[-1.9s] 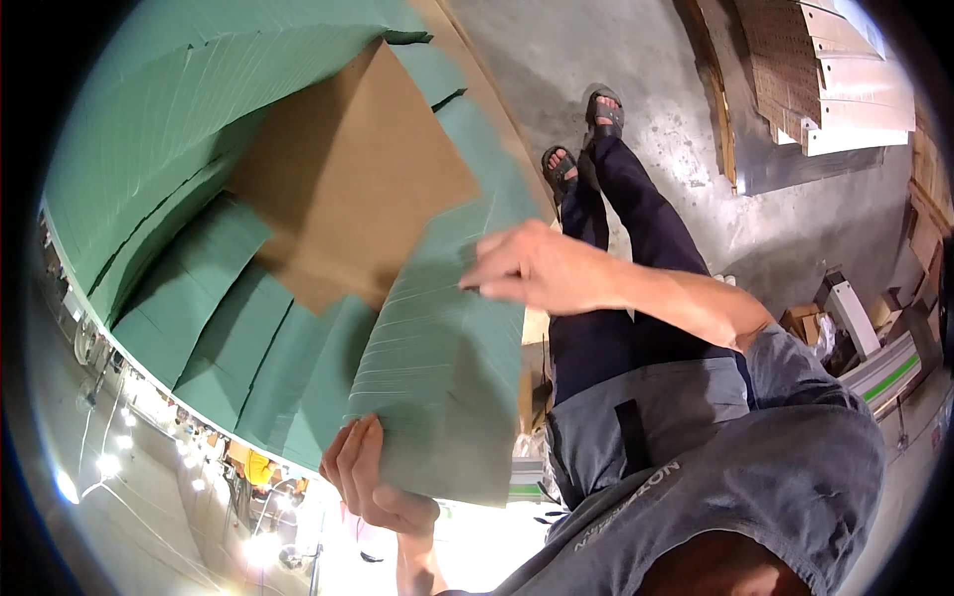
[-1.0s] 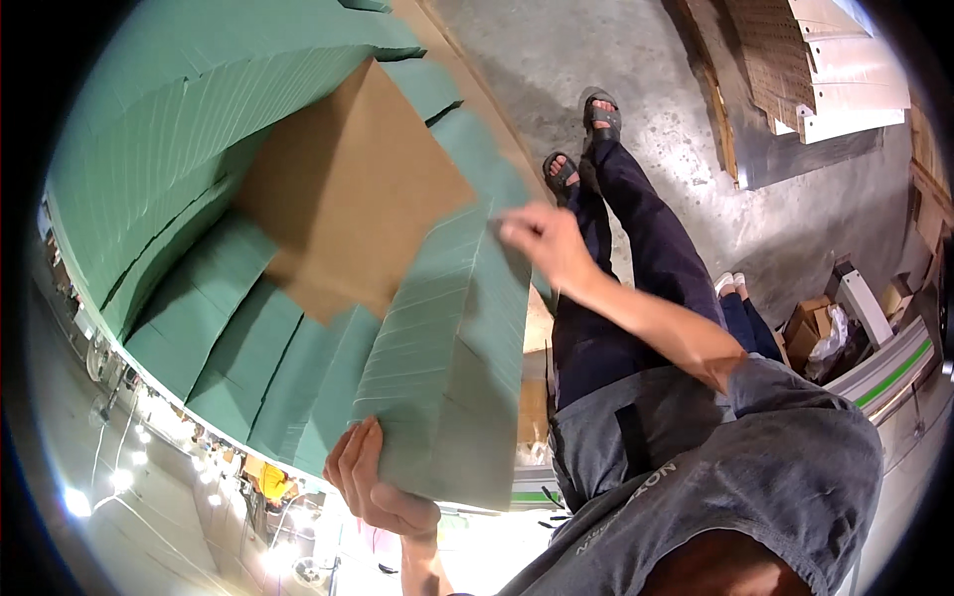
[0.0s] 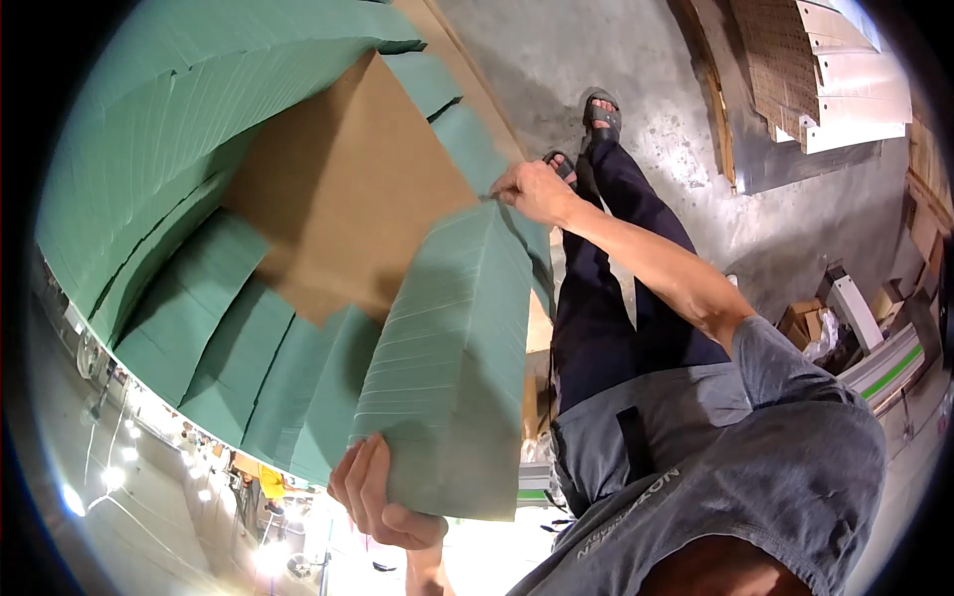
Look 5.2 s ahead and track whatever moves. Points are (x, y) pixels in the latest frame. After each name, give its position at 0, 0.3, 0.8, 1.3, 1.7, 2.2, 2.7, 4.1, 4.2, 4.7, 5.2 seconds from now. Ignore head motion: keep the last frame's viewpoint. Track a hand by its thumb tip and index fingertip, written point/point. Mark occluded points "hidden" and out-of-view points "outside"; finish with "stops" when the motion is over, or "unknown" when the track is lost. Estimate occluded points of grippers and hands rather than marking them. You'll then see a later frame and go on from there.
small black scraper blade: (489, 197) (490, 192) (488, 202) (465, 323) (506, 184) (468, 242) (483, 253) (389, 172) stops
left hand: (388, 505)/(385, 440) (389, 505)/(387, 441) (389, 504)/(384, 439) (393, 499)/(384, 438) (385, 503)/(382, 438) (389, 508)/(382, 446) (386, 492)/(382, 440) (515, 294)/(508, 298) (508, 296)/(500, 301) (496, 305)/(483, 305) (512, 328)/(495, 341)
right hand: (503, 195)/(494, 189) (507, 193)/(496, 187) (504, 207)/(491, 200) (491, 328)/(472, 320) (512, 192)/(506, 183) (488, 248)/(474, 243) (498, 259)/(485, 247) (356, 150)/(334, 145) (356, 149)/(333, 146) unknown

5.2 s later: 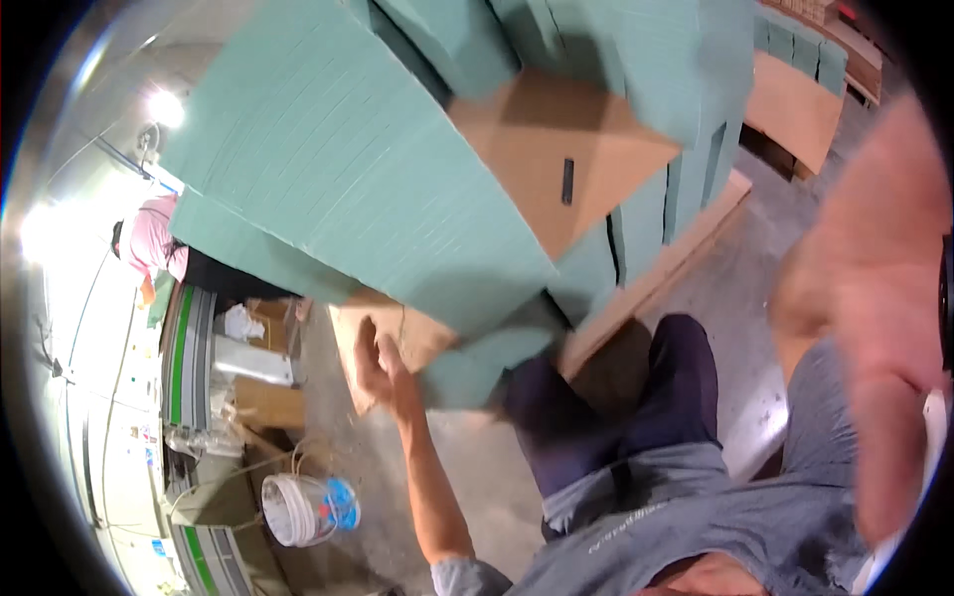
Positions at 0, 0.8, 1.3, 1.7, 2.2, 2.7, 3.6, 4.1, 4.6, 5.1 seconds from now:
stack of green rounded panels: (358, 186) (362, 167) (365, 160) (368, 158) (360, 156) (365, 163) stops
left hand: (385, 334)/(366, 318) (336, 214)/(306, 193) (337, 209)/(322, 190) (336, 212)/(329, 188) (346, 212)/(341, 193) (344, 211)/(343, 196) (330, 218)/(354, 208) (356, 229)/(348, 204) (358, 228)/(356, 210) (322, 220)/(342, 199)

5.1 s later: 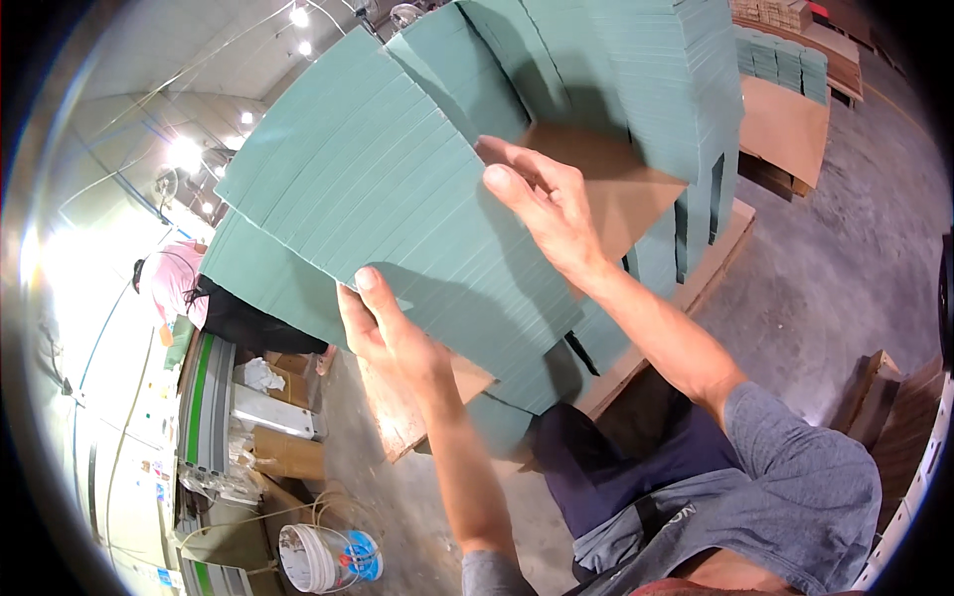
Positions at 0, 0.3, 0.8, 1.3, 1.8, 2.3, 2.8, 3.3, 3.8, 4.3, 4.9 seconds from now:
small black scraper blade: (592, 223) (592, 223) (592, 223) (592, 223) (592, 223) (592, 223) (601, 212) (673, 240) (724, 487) (539, 95) (464, 64)
left hand: (359, 272)/(375, 253) (357, 265)/(376, 257) (367, 280)/(363, 259) (355, 286)/(344, 263) (352, 272)/(367, 254) (396, 339)/(382, 322) (460, 377)/(451, 366) (451, 396)/(446, 394) (216, 272)/(237, 243) (306, 38)/(321, 31) (365, 60)/(396, 47)
right hand: (489, 169)/(481, 153) (475, 167)/(472, 155) (502, 190)/(488, 176) (541, 259)/(533, 230) (495, 205)/(482, 143) (593, 222)/(576, 199) (618, 274)/(595, 258) (678, 252)/(665, 249) (730, 461)/(708, 462) (542, 137)/(529, 159) (449, 95)/(475, 104)

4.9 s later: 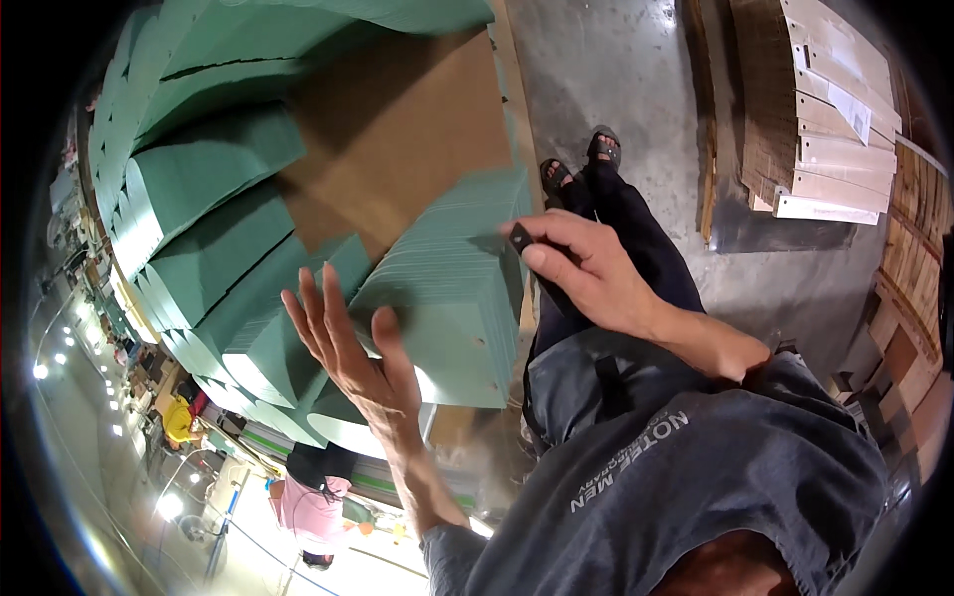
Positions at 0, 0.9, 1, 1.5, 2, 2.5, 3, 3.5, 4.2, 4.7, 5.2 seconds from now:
small black scraper blade: (522, 240) (483, 229) (478, 233) (465, 258) (497, 259) (496, 276) (517, 238) (528, 223) (531, 202) (535, 197) (521, 209)
left hand: (374, 306)/(330, 267) (383, 300)/(357, 261) (382, 300)/(357, 261) (380, 302)/(360, 266) (376, 302)/(360, 267) (378, 301)/(361, 269) (368, 308)/(357, 273) (367, 306)/(357, 273) (346, 321)/(340, 290) (359, 310)/(344, 283) (372, 314)/(359, 288)
right hand: (527, 255)/(513, 232) (488, 248)/(495, 244) (490, 244)/(497, 240) (481, 268)/(487, 259) (499, 282)/(507, 267) (483, 294)/(491, 274) (504, 259)/(505, 244) (508, 241)/(508, 232) (487, 219)/(485, 205) (510, 210)/(508, 197) (505, 221)/(506, 206)

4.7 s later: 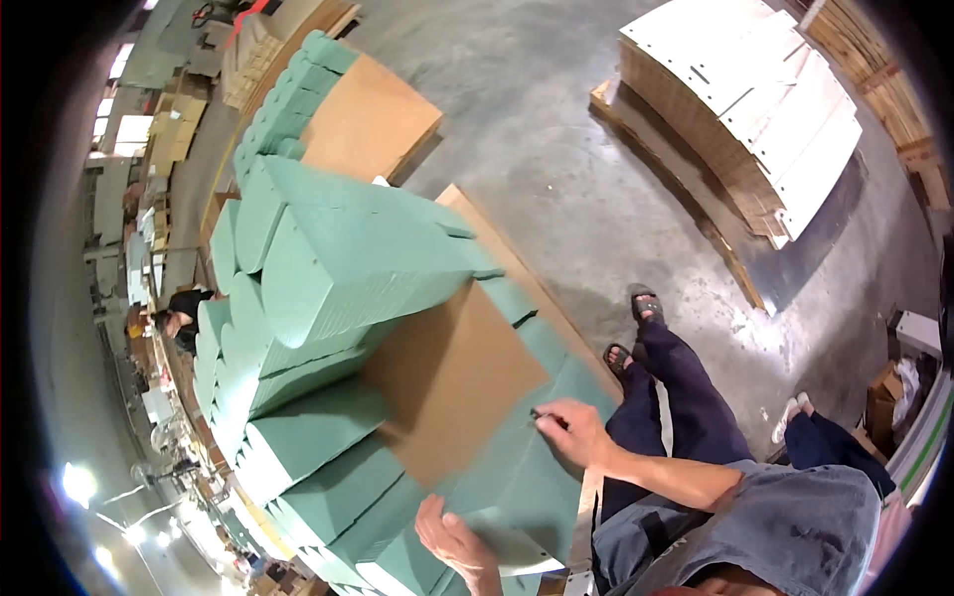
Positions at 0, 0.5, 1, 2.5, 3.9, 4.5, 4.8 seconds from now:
small black scraper blade: (535, 414) (538, 423) (537, 422) (481, 504) (531, 413) (539, 399) (530, 440)
left hand: (449, 516)/(439, 501) (458, 517)/(449, 502) (451, 517)/(444, 498) (454, 519)/(442, 509) (469, 492)/(449, 487) (451, 513)/(446, 498) (453, 512)/(447, 498)
right hand: (542, 421)/(539, 411) (541, 430)/(539, 418) (543, 440)/(536, 426) (492, 506)/(493, 497) (533, 413)/(536, 411) (546, 405)/(545, 395) (538, 449)/(539, 439)

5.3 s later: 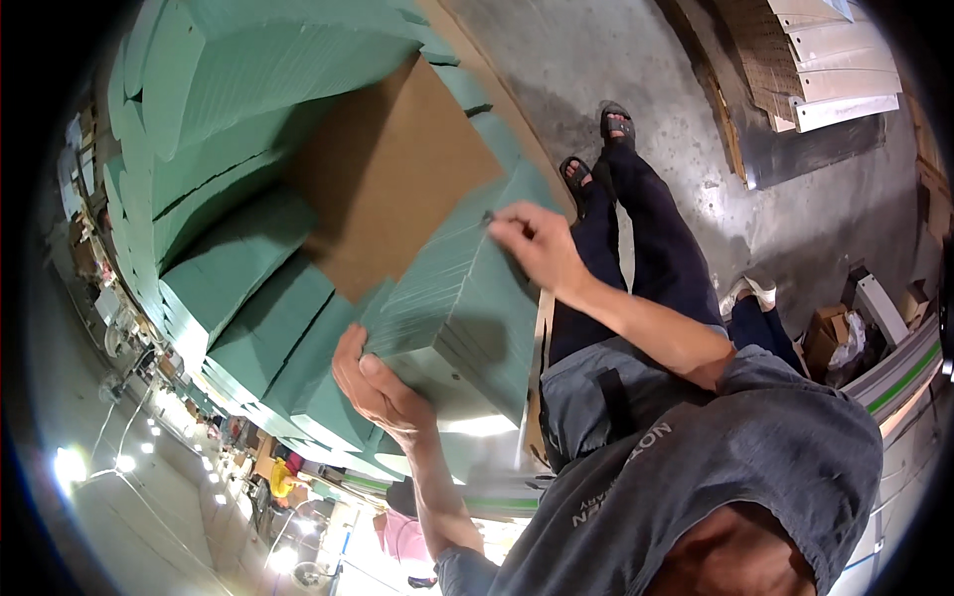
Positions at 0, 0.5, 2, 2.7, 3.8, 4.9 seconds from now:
small black scraper blade: (489, 218) (475, 230) (412, 323) (446, 283) (505, 187) (498, 169)
right hand: (493, 235)/(497, 230) (485, 241)/(486, 238) (431, 332)/(428, 317) (456, 297)/(464, 283) (507, 194)/(511, 190) (498, 170)/(506, 167)

